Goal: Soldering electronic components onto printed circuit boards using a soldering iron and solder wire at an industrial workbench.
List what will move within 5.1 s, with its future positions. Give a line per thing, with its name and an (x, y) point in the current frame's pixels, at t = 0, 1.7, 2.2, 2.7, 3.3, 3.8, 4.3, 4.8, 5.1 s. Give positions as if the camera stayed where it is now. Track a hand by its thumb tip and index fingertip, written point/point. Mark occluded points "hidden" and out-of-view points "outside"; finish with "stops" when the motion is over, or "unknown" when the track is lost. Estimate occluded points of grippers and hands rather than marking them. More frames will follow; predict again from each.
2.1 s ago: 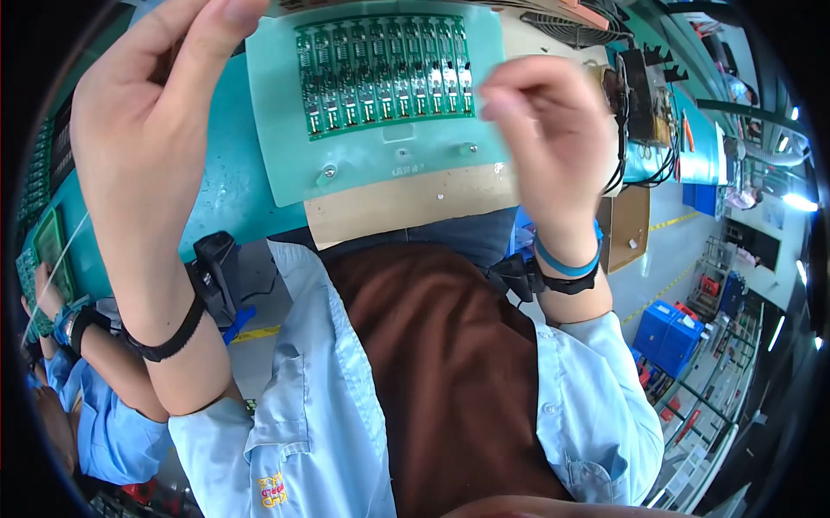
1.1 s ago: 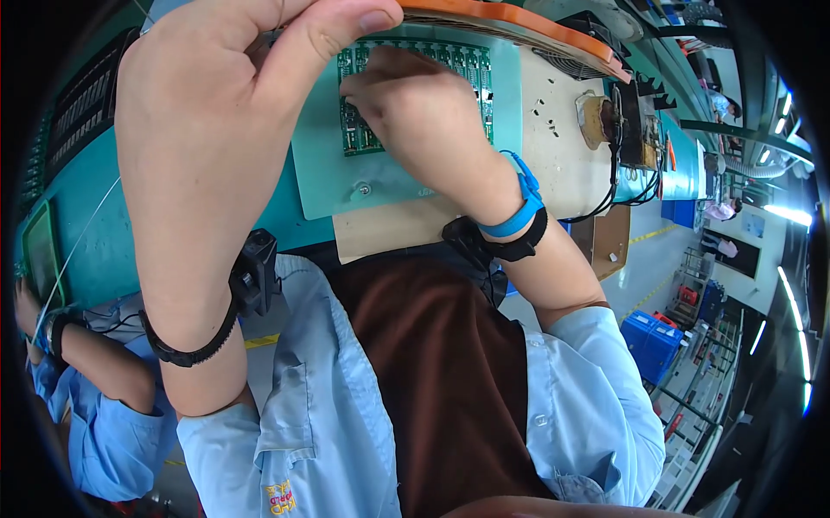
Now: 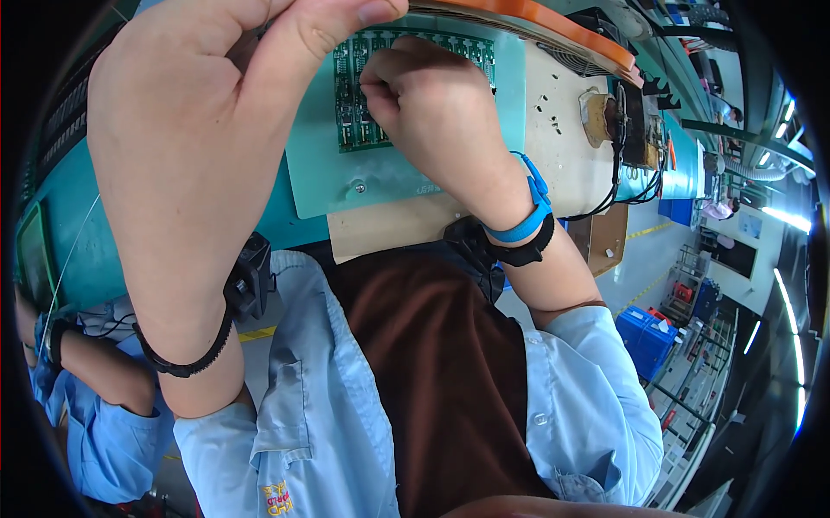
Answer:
orange hinged fixture lid: (512, 16) (498, 23) (450, 98) (420, 102) (414, 102) (464, 101) (482, 4) (488, 6) (489, 9)
solder wire: (78, 236) (74, 253) (220, 143) (246, 169) (243, 170) (183, 187) hidden hidden hidden
left hand: (283, 52)/(283, 9) (346, 36)/outside (338, 170)/(356, 108) (325, 188)/(344, 138) (320, 183)/(332, 137) (298, 165)/(315, 125) outside outside (280, 2)/outside
right hand: (376, 86)/(378, 83) (374, 76)/(381, 71) (513, 159)/(506, 152) (498, 154)/(502, 132) (486, 150)/(493, 128) (544, 160)/(557, 128) (591, 137)/(615, 86) (490, 96)/(487, 85) (491, 95)/(488, 84)

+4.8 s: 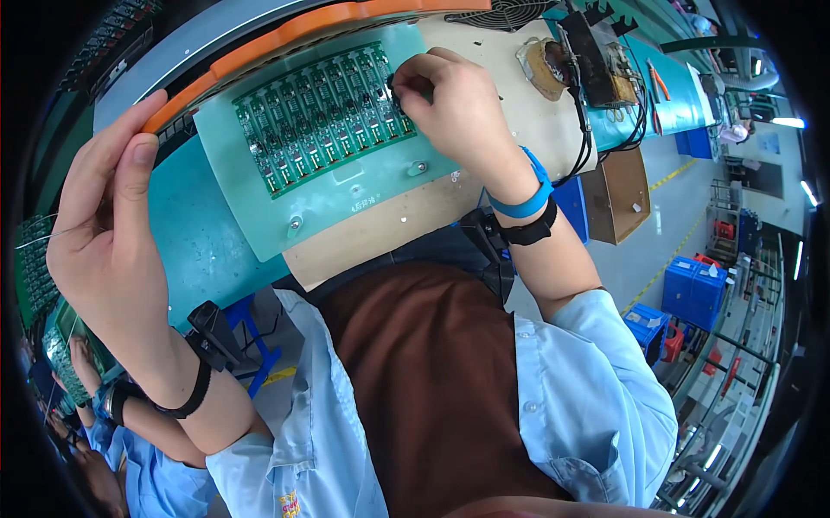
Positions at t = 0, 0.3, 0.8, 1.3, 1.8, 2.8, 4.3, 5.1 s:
orange hinged fixture lid: (305, 28) (307, 31) (317, 42) (316, 44) (324, 51) (333, 100) (319, 128) (319, 128)
solder wire: (39, 240) (42, 219) (59, 222) (63, 221) (67, 210) (118, 217) hidden (212, 238)
left hand: (141, 138)/(143, 102) (146, 137)/(149, 102) (160, 138)/(165, 103) (161, 139)/(168, 104) (169, 138)/(175, 104) (216, 199)/(206, 151) (284, 233)/(283, 209) (243, 249)/(247, 200)
right hand: (409, 90)/(402, 80) (410, 88)/(404, 79) (395, 85)/(392, 78) (343, 104)/(343, 100) (332, 111)/(332, 106) (384, 146)/(377, 129) (414, 164)/(411, 141) (289, 233)/(277, 218)

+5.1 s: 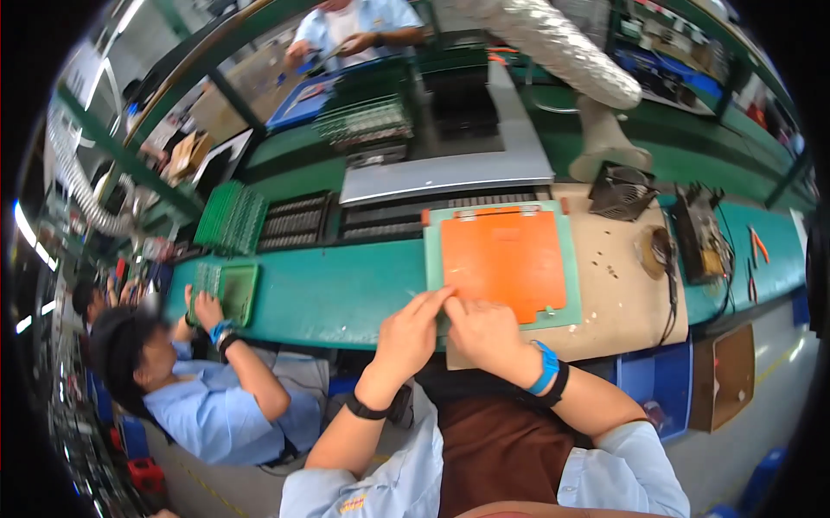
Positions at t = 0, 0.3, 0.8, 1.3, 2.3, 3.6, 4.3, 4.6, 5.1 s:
green circuit board fixture: (502, 264) (502, 264) (502, 264) (502, 264) (499, 265) (497, 266) (524, 282) (508, 287) (514, 272)
orange hinged fixture lid: (503, 263) (503, 263) (503, 263) (503, 263) (500, 265) (499, 265) (577, 363) hidden hidden
solder wire: (415, 295) (409, 295) (421, 292) (414, 284) (404, 248) (403, 232) (393, 341) (460, 359) (406, 273)
left hand: (429, 313)/(449, 284) (425, 315)/(449, 286) (441, 313)/(452, 287) (440, 306)/(446, 277) (444, 284)/(418, 254) (441, 268)/(403, 226) (487, 348)/(529, 311) (507, 372)/(549, 349) (447, 303)/(440, 273)
right hand: (460, 320)/(458, 306) (452, 320)/(451, 302) (502, 322)/(494, 306) (515, 324)/(508, 313) (556, 285)/(564, 257) (555, 287)/(562, 257) (597, 315)/(579, 255) (585, 318)/(559, 272) (585, 305)/(566, 258)

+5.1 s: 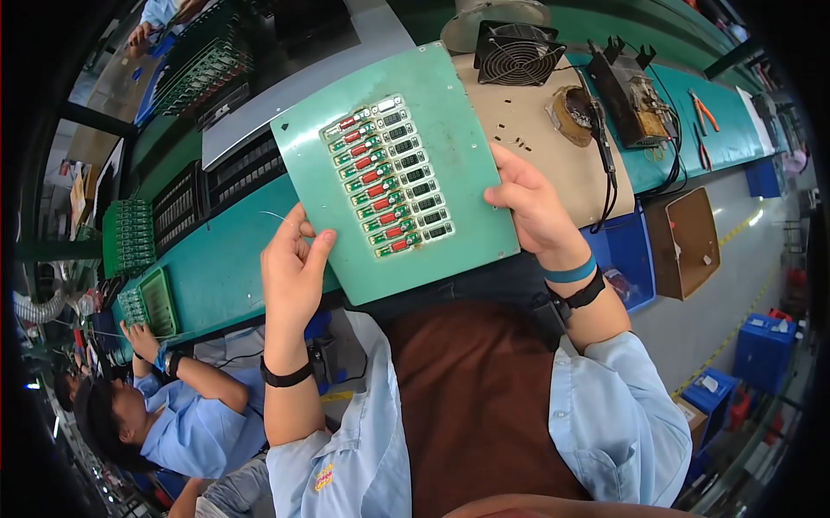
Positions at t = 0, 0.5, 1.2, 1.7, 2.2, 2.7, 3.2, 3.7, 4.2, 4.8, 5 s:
solder wire: (279, 218) (289, 241) (306, 275) (416, 260) (346, 278) (359, 271) (236, 230) (231, 223) (200, 224) (253, 133) (271, 125)
soldering iron: (597, 127) (597, 127) (597, 127) (597, 127) (597, 127) (597, 127) (597, 127) (624, 153) (623, 163) (450, 155) (427, 149)
left hand: (331, 233)/(316, 203) (345, 219)/(335, 198) (404, 253)/(395, 219) (350, 323)/(348, 281) (381, 313)/(371, 265) (361, 268)/(355, 263) (228, 227)/(225, 224) (223, 221)/(221, 215) (194, 222)/(192, 213) (244, 137)/(243, 125) (261, 128)/(263, 116)
right hand: (488, 194)/(453, 143) (472, 172)/(467, 133) (411, 232)/(398, 205) (539, 207)/(523, 230) (393, 297)/(390, 299) (418, 269)/(416, 275) (535, 198)/(513, 180) (649, 195)/(631, 158) (651, 220)/(641, 167) (447, 217)/(470, 160) (422, 211)/(443, 158)

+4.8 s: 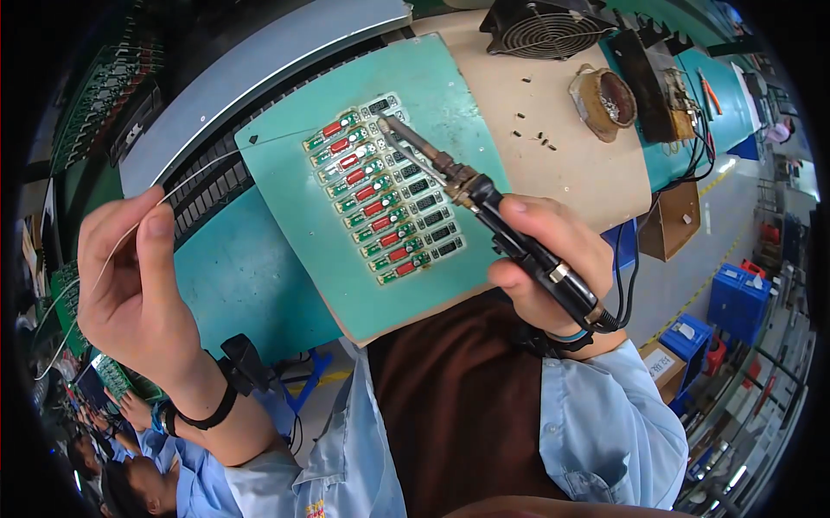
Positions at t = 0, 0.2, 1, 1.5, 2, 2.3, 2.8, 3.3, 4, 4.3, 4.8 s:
solder wire: (166, 197) (190, 171) (198, 159) (208, 160) (221, 161) (211, 159) (190, 198) (144, 261) (203, 267) (244, 257) (266, 228)
soldering iron: (493, 214) (451, 195) (425, 179) (423, 179) (425, 181) (423, 180) (497, 189) (524, 211) (574, 236) (578, 235) (592, 229)
left hand: (155, 208)/(148, 192) (176, 181)/(175, 161) (186, 168)/(184, 146) (195, 166)/(194, 145) (207, 166)/(205, 142) (199, 167)/(197, 144) (190, 199)/(183, 191) (134, 263)/(143, 260) (215, 269)/(206, 266) (265, 260)/(253, 257) (295, 235)/(290, 225)
right hand: (482, 290)/(507, 201) (444, 277)/(465, 191) (432, 272)/(451, 187) (429, 277)/(446, 189) (429, 285)/(446, 192) (429, 285)/(445, 192) (516, 264)/(534, 173) (539, 267)/(546, 183) (578, 286)/(583, 202) (584, 283)/(589, 201) (595, 284)/(601, 204)

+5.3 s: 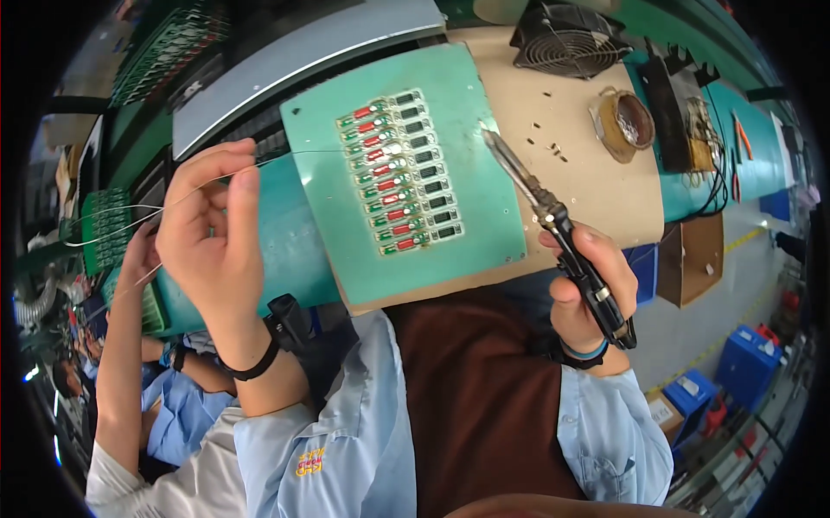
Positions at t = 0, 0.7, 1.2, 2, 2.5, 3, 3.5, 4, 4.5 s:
solder wire: (253, 166) (270, 141) (285, 138) (287, 140) (285, 137) (290, 137) (286, 144) (297, 148) (292, 154)
soldering iron: (564, 236) (474, 200) (457, 194) (452, 190) (452, 191) (454, 192) (473, 200) (461, 208) (457, 204)
left hand: (252, 170)/(250, 158) (254, 143)/(256, 127) (265, 142)/(268, 124) (267, 143)/(273, 127) (266, 139)/(271, 122) (271, 137)/(274, 121) (271, 142)/(272, 126) (278, 149)/(281, 134) unknown
right hand: (550, 296)/(580, 226) (461, 266)/(486, 199) (445, 264)/(470, 190) (437, 258)/(466, 185) (437, 260)/(463, 188) (439, 262)/(466, 187) (457, 275)/(479, 199) (446, 282)/(474, 205) (445, 269)/(466, 202)

